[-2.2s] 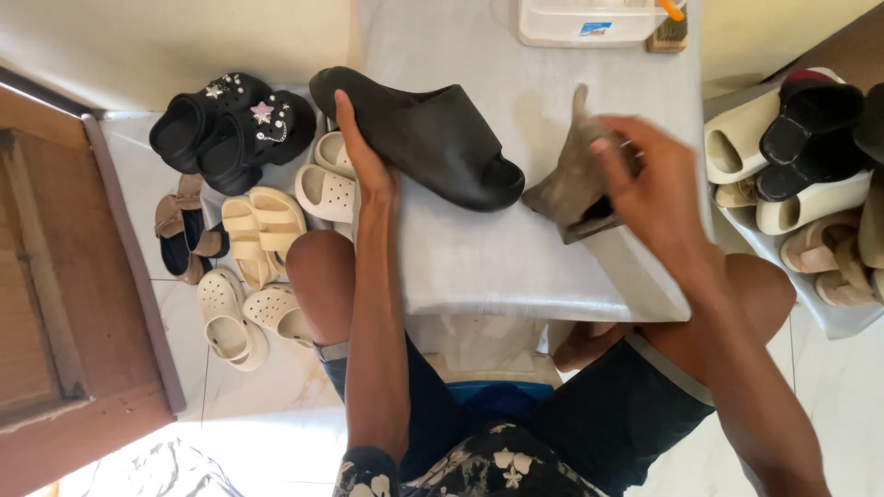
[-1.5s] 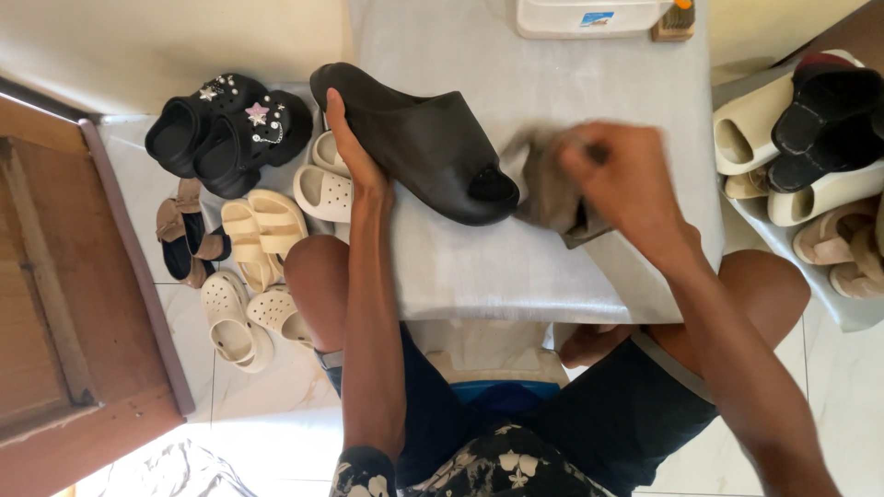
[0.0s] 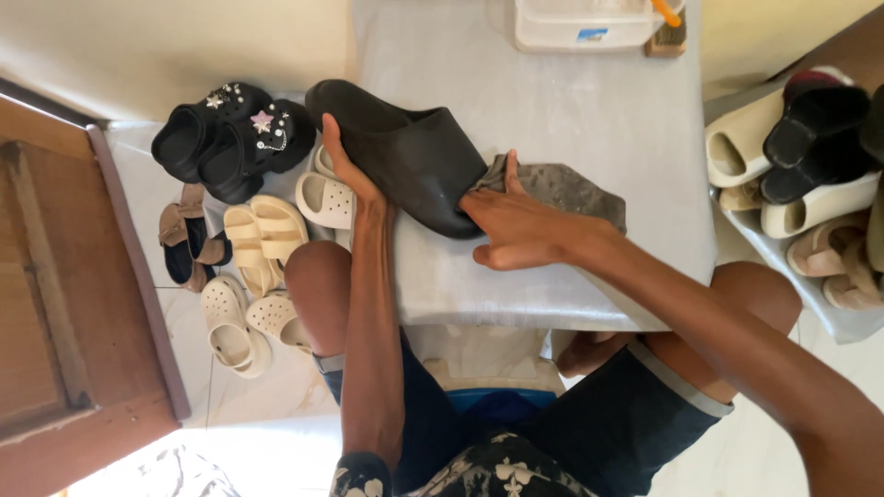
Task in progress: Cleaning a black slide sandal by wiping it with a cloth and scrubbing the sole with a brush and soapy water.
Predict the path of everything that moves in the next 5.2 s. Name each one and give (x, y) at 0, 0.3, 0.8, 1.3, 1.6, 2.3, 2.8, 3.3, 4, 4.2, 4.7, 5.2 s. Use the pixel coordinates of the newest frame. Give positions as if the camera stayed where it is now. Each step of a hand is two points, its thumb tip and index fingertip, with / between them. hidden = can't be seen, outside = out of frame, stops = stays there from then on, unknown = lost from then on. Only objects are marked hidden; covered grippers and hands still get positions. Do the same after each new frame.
black slide sandal: (406, 156) (403, 159) (404, 161) (406, 159) (400, 158) (402, 162) (402, 165) (408, 167) (409, 166) (409, 166) (411, 169) (416, 171)
gray-brown cloth: (564, 192) (568, 202) (576, 207) (587, 199) (578, 189) (554, 253) (549, 246) (555, 248) (528, 226) (555, 216) (543, 285) (553, 269)
left hand: (314, 84)/(358, 92) (307, 95)/(353, 92) (313, 109)/(351, 97) (318, 103)/(351, 94) (310, 105)/(346, 94) (311, 114)/(342, 102) (316, 139)/(336, 110) (348, 118)/(327, 87) (316, 106)/(354, 83) (325, 107)/(347, 83) (323, 118)/(351, 89) (335, 99)/(368, 83)
right hand: (482, 253)/(451, 208) (476, 249)/(475, 224) (506, 248)/(474, 213) (509, 227)/(477, 196) (499, 234)/(485, 203) (503, 235)/(493, 208) (500, 249)/(467, 242) (512, 262)/(486, 264) (550, 249)/(529, 225) (540, 246)/(518, 219) (493, 277)/(466, 269) (535, 273)/(542, 280)

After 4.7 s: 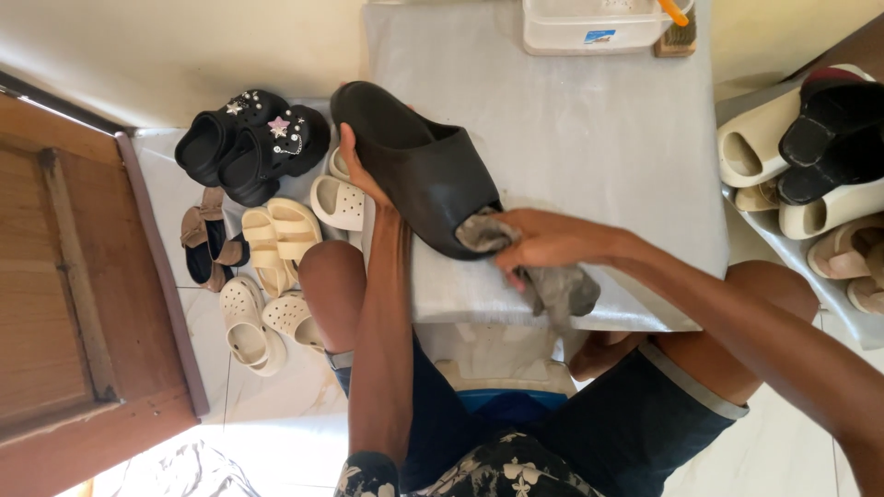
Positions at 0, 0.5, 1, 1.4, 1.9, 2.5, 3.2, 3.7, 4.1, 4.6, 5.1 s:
black slide sandal: (421, 168) (426, 169) (426, 166) (421, 169) (420, 171) (430, 168) (421, 185) (510, 219) (516, 236) (525, 232) (497, 228)
gray-brown cloth: (544, 276) (561, 263) (584, 241) (564, 276) (571, 270) (603, 219) (639, 191) stops
left hand: (337, 118)/(364, 91) (348, 100)/(380, 84) (353, 111)/(365, 83) (351, 109)/(378, 88) (349, 124)/(372, 98) (352, 123)/(399, 110) (308, 147)/(334, 112) (466, 325)/(423, 202) (520, 268)/(486, 195) (545, 267)/(493, 203) (496, 254)/(464, 172)
right hand: (499, 272)/(474, 264) (542, 269)/(548, 275) (584, 252)/(553, 229) (521, 256)/(511, 232) (513, 256)/(482, 215) (609, 221)/(589, 175) (504, 225)/(507, 198) (530, 176)/(530, 161) (495, 134)/(480, 132) (472, 136)/(459, 137) (487, 127)/(469, 131)

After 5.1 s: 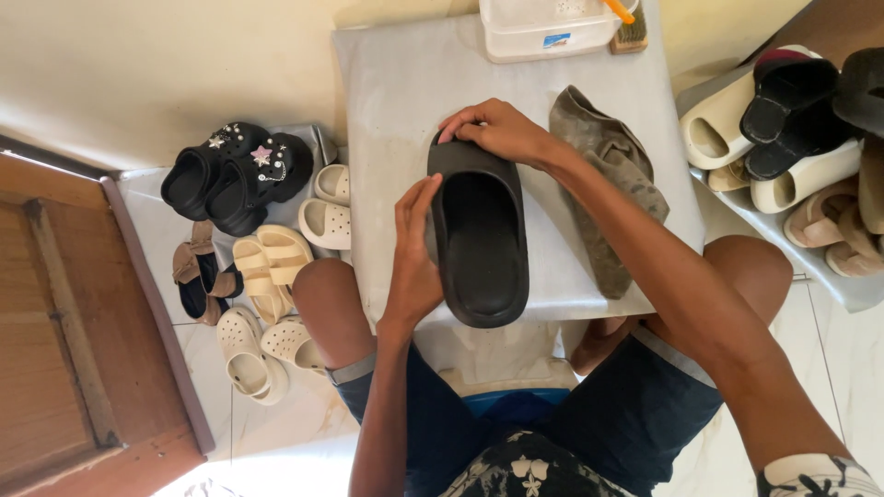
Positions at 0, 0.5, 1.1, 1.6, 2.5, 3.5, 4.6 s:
black slide sandal: (478, 228) (480, 222) (488, 222) (485, 183) (488, 188) (490, 200) (493, 202)
gray-brown cloth: (612, 182) (612, 182) (612, 188) (571, 226) (575, 199) (569, 220) (586, 229)
left hand: (479, 253)/(438, 177) (431, 248)/(446, 188) (482, 198)/(478, 147) (432, 148)/(435, 135) (415, 125)/(446, 106) (426, 128)/(449, 113) (428, 133)/(450, 117)
right hand: (458, 134)/(441, 140) (499, 117)/(482, 109) (634, 101)/(628, 106) (511, 249)/(489, 212) (491, 196)/(494, 193) (476, 225)/(477, 227) (488, 215)/(480, 206)

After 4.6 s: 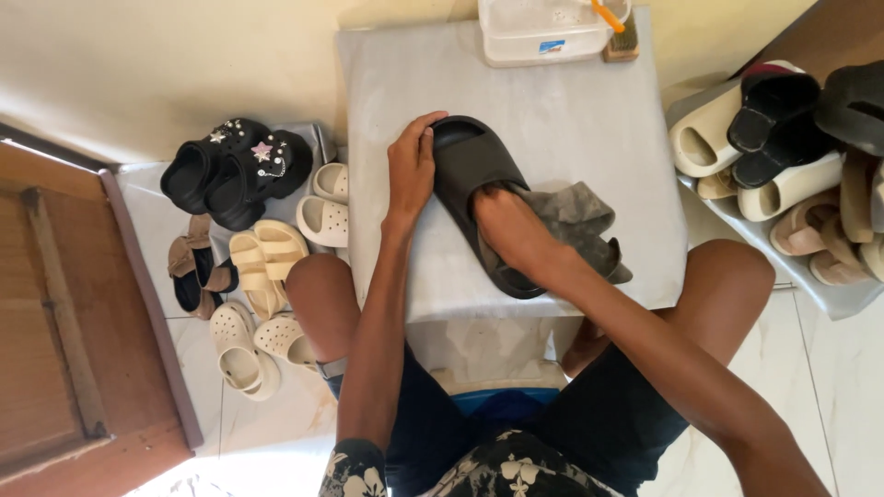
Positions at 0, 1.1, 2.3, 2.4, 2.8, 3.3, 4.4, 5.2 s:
black slide sandal: (486, 197) (483, 198) (466, 160) (466, 164) (460, 166) (448, 158) (453, 160) (457, 154)
gray-brown cloth: (575, 225) (599, 185) (586, 205) stops
left hand: (424, 128)/(446, 113) (417, 158)/(422, 134) (405, 139)/(422, 118) (407, 140)/(427, 124) (397, 132)/(433, 120) (382, 108)/(433, 130) (377, 111)/(440, 110) (377, 127)/(441, 117)
right hand: (481, 210)/(474, 202) (542, 225)/(543, 192) (518, 232)/(496, 204) (515, 235)/(492, 209) (538, 195)/(522, 189) (602, 18)/(593, 11) outside/(608, 22) (673, 8)/(622, 15)

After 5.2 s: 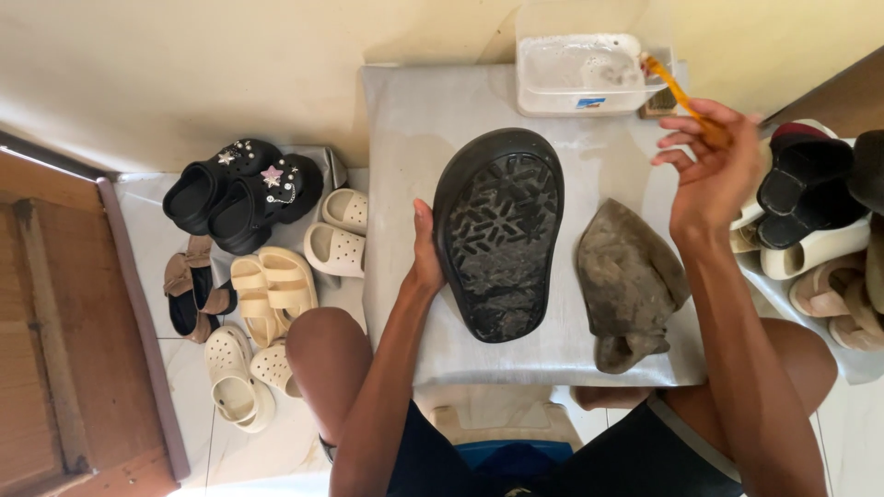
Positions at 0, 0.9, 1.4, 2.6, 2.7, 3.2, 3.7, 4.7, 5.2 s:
orange toothbrush: (682, 99) (568, 218) (556, 220) (565, 200) (565, 198) (564, 205) (577, 197) (591, 193) (603, 184)
left hand: (416, 201)/(482, 188) (416, 181)/(484, 167) (425, 173)/(482, 168) (440, 167)/(488, 162) stops
right hand: (753, 113)/(691, 107) (658, 199)/(582, 246) (639, 206)/(570, 248) (642, 192)/(575, 221) (640, 190)/(573, 222) (640, 191)/(577, 229) (652, 188)/(586, 220) (677, 186)/(608, 218) (687, 186)/(617, 209)

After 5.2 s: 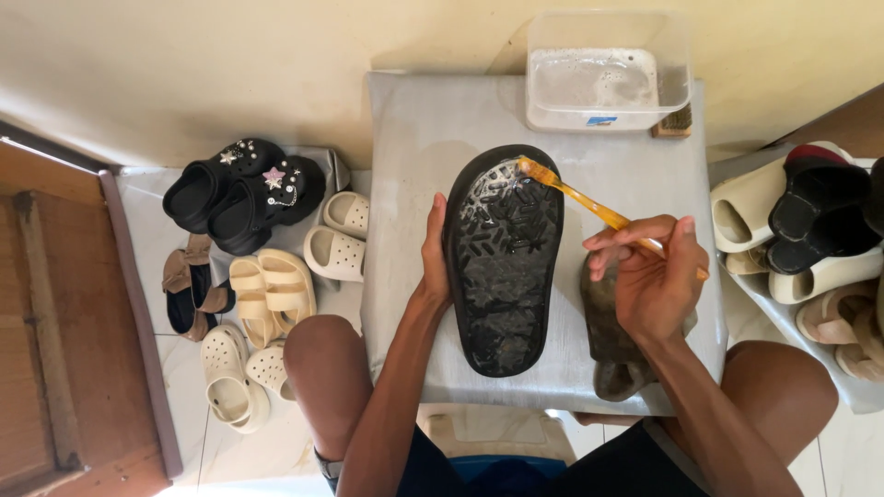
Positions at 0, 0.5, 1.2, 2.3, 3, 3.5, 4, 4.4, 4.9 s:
orange toothbrush: (610, 218) (599, 233) (585, 244) (567, 254) (565, 254) (566, 244) (566, 254) (566, 247) (562, 262)
left hand: (435, 190)/(496, 185) (432, 189)/(488, 185) (433, 191)/(490, 185) (448, 188)/(500, 185) (445, 184)/(508, 194) (446, 187)/(506, 188) (453, 190)/(501, 183) (447, 185)/(509, 192) (454, 185)/(498, 178)
right hand: (699, 226)/(625, 245) (686, 228)/(615, 258) (671, 232)/(602, 268) (643, 236)/(583, 279) (639, 239)/(574, 273) (639, 237)/(574, 271) (641, 238)/(580, 281) (642, 237)/(578, 273) (635, 240)/(579, 288)

